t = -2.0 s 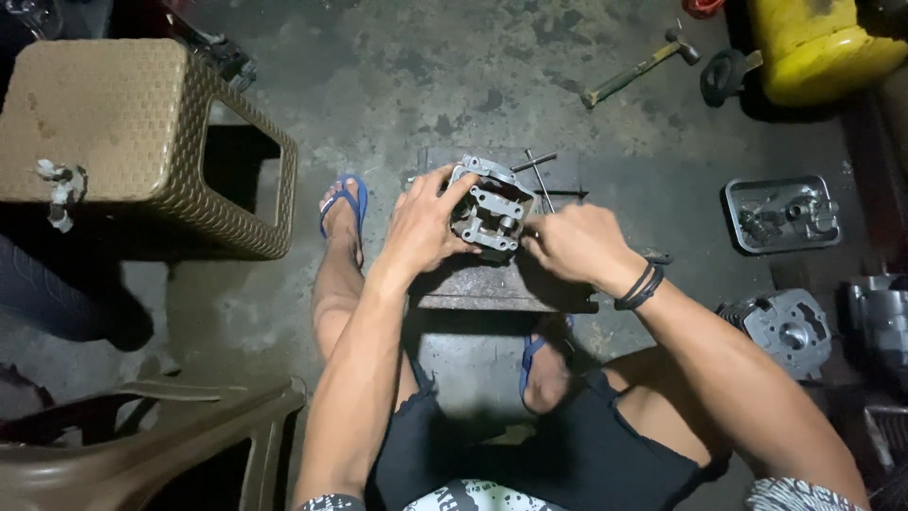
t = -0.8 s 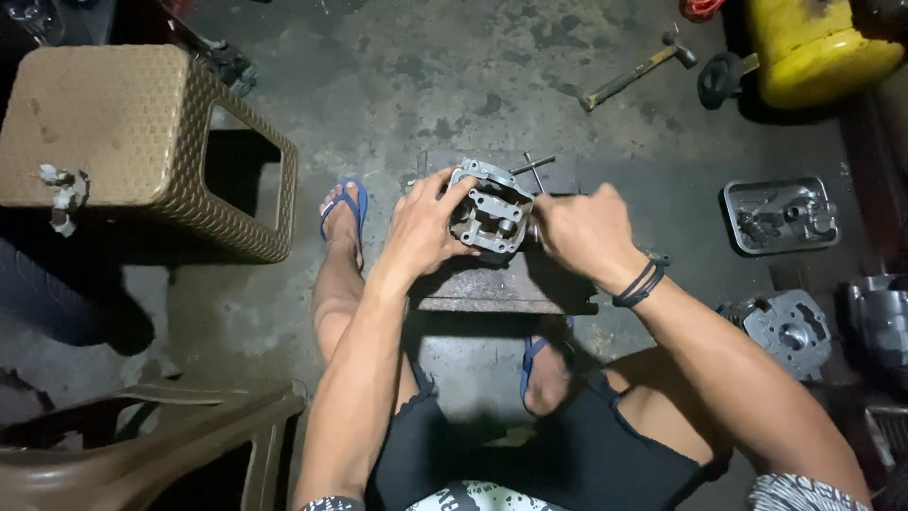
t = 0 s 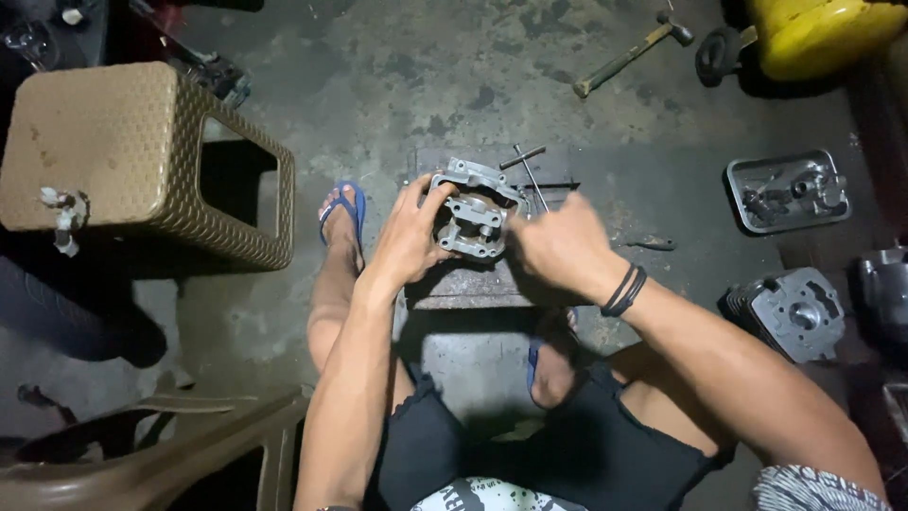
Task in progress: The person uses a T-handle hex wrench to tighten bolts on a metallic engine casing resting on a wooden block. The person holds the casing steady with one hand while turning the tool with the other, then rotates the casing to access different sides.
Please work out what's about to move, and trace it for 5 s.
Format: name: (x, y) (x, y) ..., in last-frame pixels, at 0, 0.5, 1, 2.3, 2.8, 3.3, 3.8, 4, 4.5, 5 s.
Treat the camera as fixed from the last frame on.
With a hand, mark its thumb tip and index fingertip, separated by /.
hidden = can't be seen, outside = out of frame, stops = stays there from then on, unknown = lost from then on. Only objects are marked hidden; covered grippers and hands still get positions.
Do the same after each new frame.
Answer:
silver metal engine casing: (474, 212) (475, 210) (475, 210) (462, 215) (457, 215) (469, 215) (474, 208) (476, 203) (483, 197) (484, 196)
small slim metal wrench: hidden hidden hidden (505, 241) (492, 232) (492, 221) (499, 221) (500, 216) (504, 203) (500, 200)
left hand: (450, 259)/(454, 190) (447, 256)/(453, 185) (451, 256)/(452, 183) (431, 251)/(444, 195) (428, 253)/(437, 197) (435, 259)/(458, 205) (481, 257)/(474, 178) (487, 246)/(470, 170) (489, 237)/(481, 160) (488, 237)/(483, 160)
right hand: (522, 245)/(518, 233) (516, 242)/(524, 239) (517, 249)/(523, 247) (525, 251)/(534, 252) (508, 244)/(514, 246) (496, 231)/(504, 233) (511, 226)/(521, 226) (510, 212)/(516, 213) stops

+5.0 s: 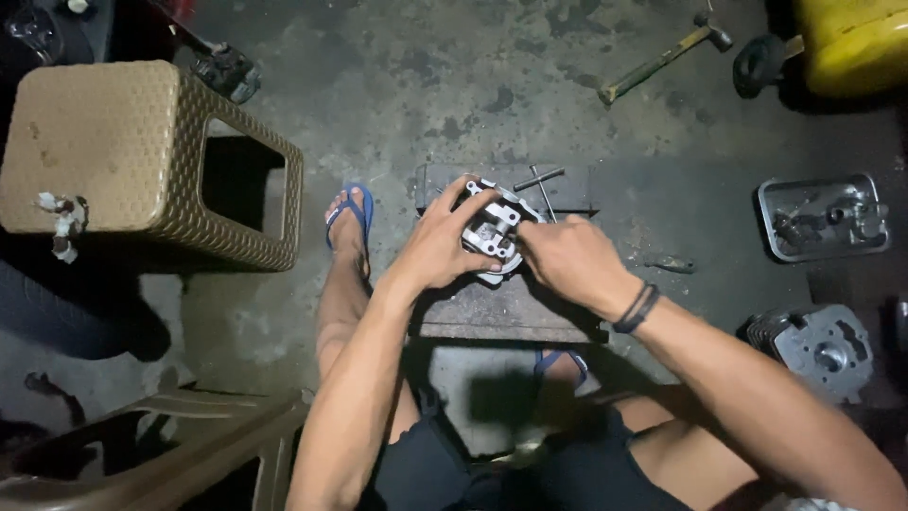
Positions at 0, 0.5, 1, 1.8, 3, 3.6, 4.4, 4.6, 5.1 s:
small slim metal wrench: (514, 233) (520, 235) (517, 235) (515, 233) hidden (518, 237) (528, 248) (530, 250) (537, 257)
left hand: (498, 273)/(497, 191) (498, 275)/(497, 193) (497, 275)/(501, 193) (496, 273)/(500, 193) (495, 273)/(501, 193) (495, 275)/(500, 193) (496, 274)/(500, 192) (496, 276)/(499, 194) (503, 293)/(510, 200)
right hand: (529, 248)/(530, 249) (535, 244)/(538, 246) (532, 244)/(537, 251) (534, 240)/(531, 242) (536, 245)/(522, 237) (549, 257)/(536, 245) (531, 240)/(514, 235) (533, 241)/(513, 230) (564, 275)/(548, 255)

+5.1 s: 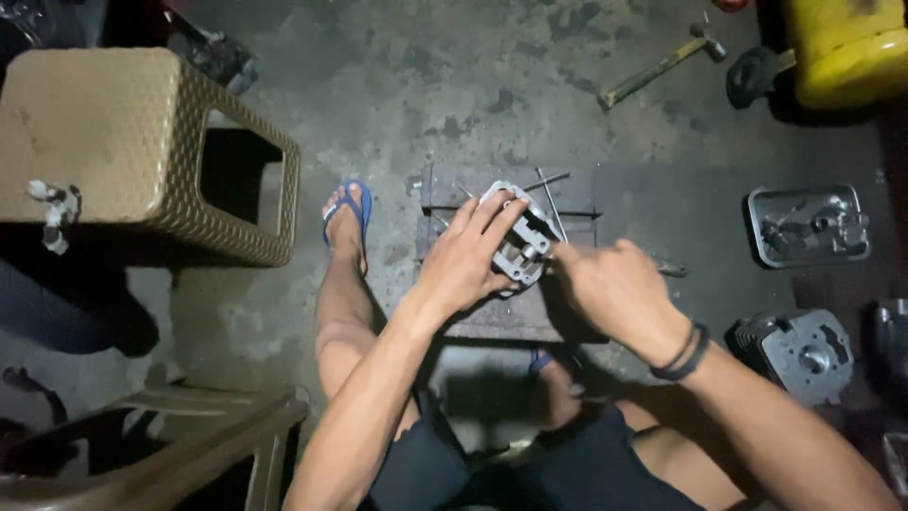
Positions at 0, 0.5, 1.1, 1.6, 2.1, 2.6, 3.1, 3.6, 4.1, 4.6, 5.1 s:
small slim metal wrench: (546, 258) (579, 300) (527, 292) (529, 291) (529, 300) (536, 305) (525, 289) (517, 286) (520, 289) (524, 296) (530, 295)
left hand: (512, 293)/(524, 201) (510, 297)/(538, 225) (484, 297)/(488, 228) (503, 316)/(493, 229) (506, 318)/(506, 245) (505, 279)/(507, 236) (515, 229)/(500, 231) stops
right hand: (573, 276)/(557, 256) (602, 315)/(598, 317) (542, 309)/(549, 301) (540, 302)/(544, 299) (539, 302)/(550, 318) (540, 313)/(555, 297) (530, 301)/(535, 303) (518, 294)/(527, 299) (524, 298)/(528, 301) (538, 300)/(544, 309) (546, 304)/(549, 309)

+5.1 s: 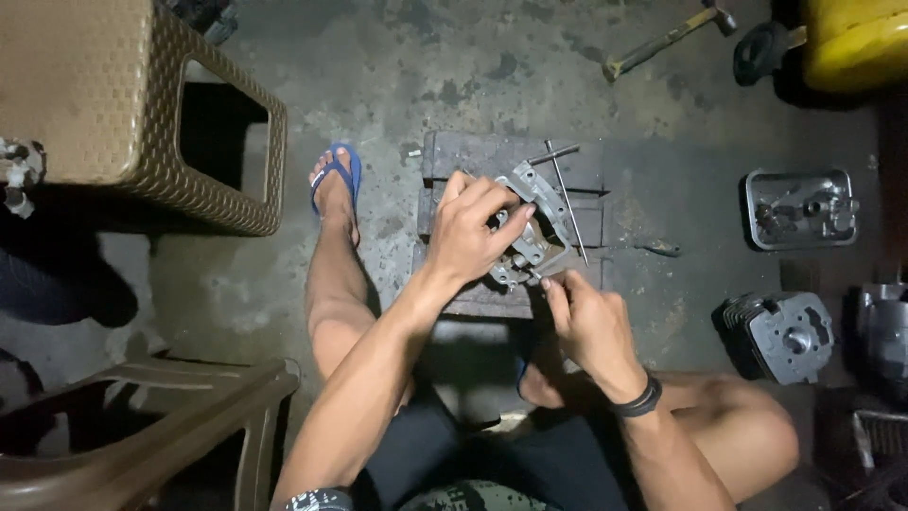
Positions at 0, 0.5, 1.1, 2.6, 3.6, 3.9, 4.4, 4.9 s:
right hand: (554, 286)/(555, 290) (537, 274)/(539, 290) (535, 279)/(544, 285) (541, 290)/(543, 285) (534, 291)/(536, 286) (540, 295)/(540, 289) (535, 289)/(534, 285) (534, 274)/(541, 276)

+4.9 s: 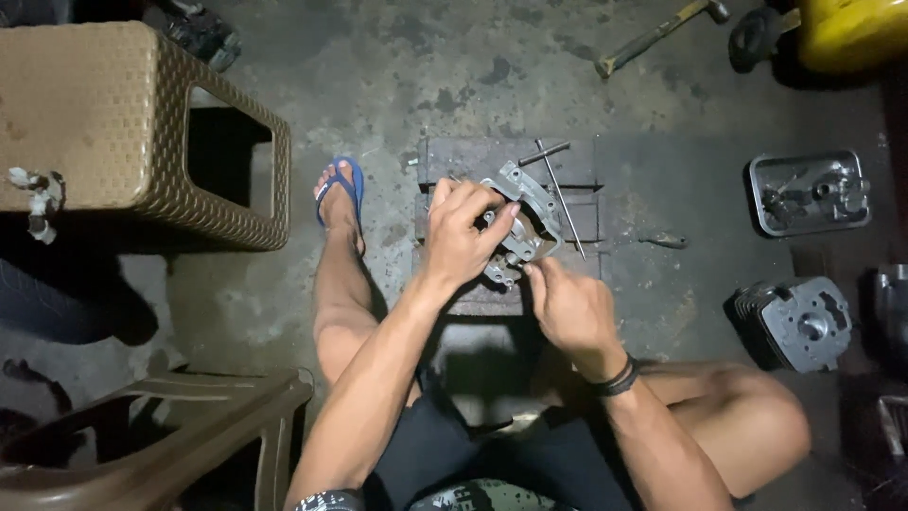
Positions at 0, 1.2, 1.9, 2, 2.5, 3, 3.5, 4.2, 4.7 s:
left hand: (516, 206)/(500, 213) (512, 204)/(497, 211) (513, 203)/(497, 207) (510, 203)/(494, 208) (510, 199)/(494, 205) (508, 200)/(492, 208) (502, 194)/(488, 202) (506, 200)/(492, 208) (491, 189)/(479, 197)
right hand: (528, 270)/(537, 272) (526, 285)/(538, 295) (521, 276)/(531, 292) (530, 284)/(542, 301) (526, 285)/(539, 297) (530, 287)/(542, 297) (532, 283)/(537, 292) (529, 278)/(534, 287) (550, 288)/(558, 295)

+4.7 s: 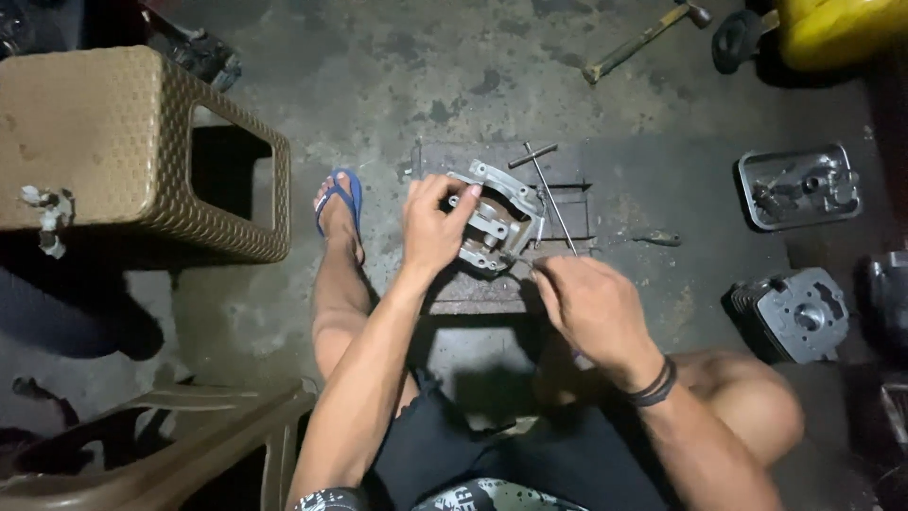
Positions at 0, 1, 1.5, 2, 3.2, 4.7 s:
silver metal engine casing: (494, 219) (447, 208) (469, 209) (470, 212) (477, 220) (476, 212)
small slim metal wrench: (521, 261) (528, 211) (520, 194) (537, 199) (525, 220) (580, 173)
left hand: (477, 188)/(467, 196) (402, 171)/(405, 185) (433, 176)/(431, 190) (430, 185)/(428, 199) (479, 228)/(453, 225) (467, 219)/(442, 197)
right hand: (539, 280)/(547, 287) (548, 222)/(546, 216) (535, 201)/(542, 194) (551, 206)/(553, 195) (536, 228)/(552, 227) (571, 191)/(571, 174)

